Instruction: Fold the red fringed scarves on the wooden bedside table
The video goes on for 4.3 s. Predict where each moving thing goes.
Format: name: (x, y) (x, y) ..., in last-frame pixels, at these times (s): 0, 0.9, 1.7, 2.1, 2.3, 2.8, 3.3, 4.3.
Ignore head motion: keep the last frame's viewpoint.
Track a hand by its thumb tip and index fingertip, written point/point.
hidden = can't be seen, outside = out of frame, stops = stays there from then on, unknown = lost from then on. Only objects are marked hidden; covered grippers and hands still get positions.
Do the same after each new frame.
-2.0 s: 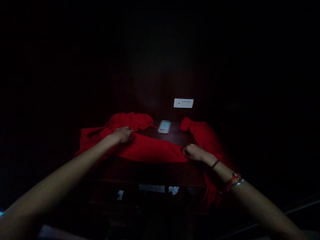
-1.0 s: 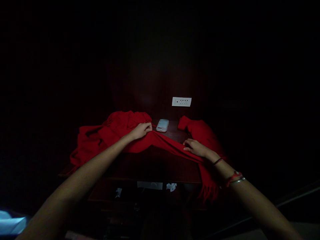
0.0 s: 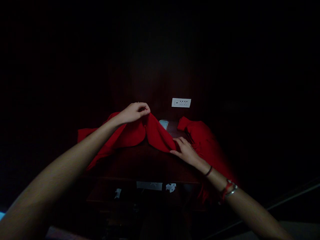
red fringed scarf: (142, 130) (148, 134) (144, 121) (142, 118) (144, 122) (146, 126) (147, 144) (141, 144)
left hand: (149, 112)/(149, 114) (149, 121)/(149, 122) (138, 98)/(136, 103) (135, 100)/(131, 103) (140, 107)/(136, 111) (136, 109)/(138, 110) (154, 129)/(155, 129) (170, 147)/(176, 144)
right hand: (172, 149)/(172, 140) (207, 115)/(206, 117) (197, 119)/(200, 120) (210, 114)/(207, 117) (204, 118)/(204, 121) (216, 114)/(216, 119) (201, 130)/(200, 132) (204, 145)/(203, 146)

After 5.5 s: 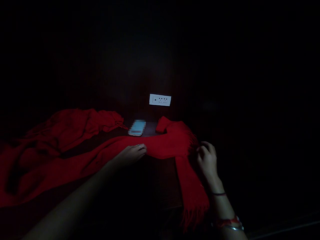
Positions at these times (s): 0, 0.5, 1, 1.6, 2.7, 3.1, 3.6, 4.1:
red fringed scarf: (107, 155) (102, 155) (101, 156) (98, 156) (86, 166) (95, 163) (95, 164) (89, 165)
left hand: (144, 153)/(144, 154) (145, 156)/(145, 156) (146, 156)/(145, 156) (145, 151)/(146, 151) (143, 120)/(146, 123) (162, 136)/(161, 131) (169, 129)/(170, 132) (159, 121)/(158, 125)
right hand: (200, 152)/(195, 150) (184, 155)/(182, 154) (184, 154)/(181, 144) (176, 155)/(175, 154) (185, 129)/(183, 129) (178, 132)/(176, 132) (182, 135)/(179, 134) (166, 146)/(169, 133)

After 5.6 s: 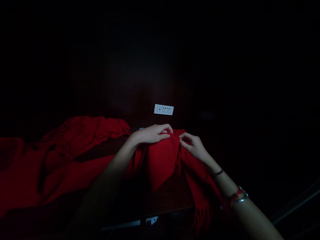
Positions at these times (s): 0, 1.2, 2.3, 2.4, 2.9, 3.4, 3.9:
red fringed scarf: (107, 167) (110, 164) (113, 164) stops
left hand: (170, 136)/(173, 134) (174, 138)/(176, 140) (175, 141)/(179, 142) (175, 141)/(179, 142) (177, 138)/(177, 140) (177, 141)/(177, 142) (175, 147)/(173, 148)
right hand: (179, 141)/(178, 141) (185, 139)/(186, 135) (186, 151)/(183, 141) (184, 154)/(182, 141) (184, 145)/(180, 144) (182, 145)/(181, 144) (192, 143)/(195, 143)

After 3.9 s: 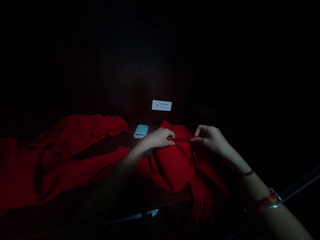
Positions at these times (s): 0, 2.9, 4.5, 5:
red fringed scarf: (113, 161) (126, 134) (112, 108) (116, 129)
left hand: (174, 143)/(172, 143) (115, 134)/(121, 127) (90, 110)/(89, 105) (94, 121)/(97, 127)
right hand: (191, 138)/(194, 138) (199, 92)/(198, 94) unknown

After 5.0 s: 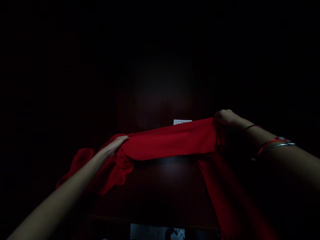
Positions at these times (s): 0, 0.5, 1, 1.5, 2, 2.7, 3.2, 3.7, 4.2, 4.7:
red fringed scarf: (145, 145) (145, 144) (148, 146) (148, 175) (145, 180) (141, 177) (141, 177) (136, 177) (141, 174) (136, 170)

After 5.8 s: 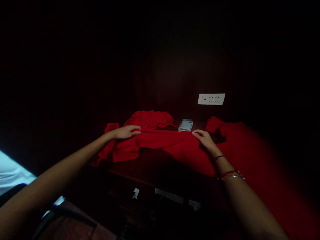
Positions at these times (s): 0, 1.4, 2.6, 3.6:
red fringed scarf: (158, 140) (161, 151) stops
left hand: (142, 133)/(138, 136) (145, 158)/(149, 149) (169, 158)/(171, 150) (154, 161)/(155, 158)
right hand: (192, 133)/(190, 135) (186, 152)/(189, 142) (198, 160)/(195, 153) (169, 164)/(169, 166)

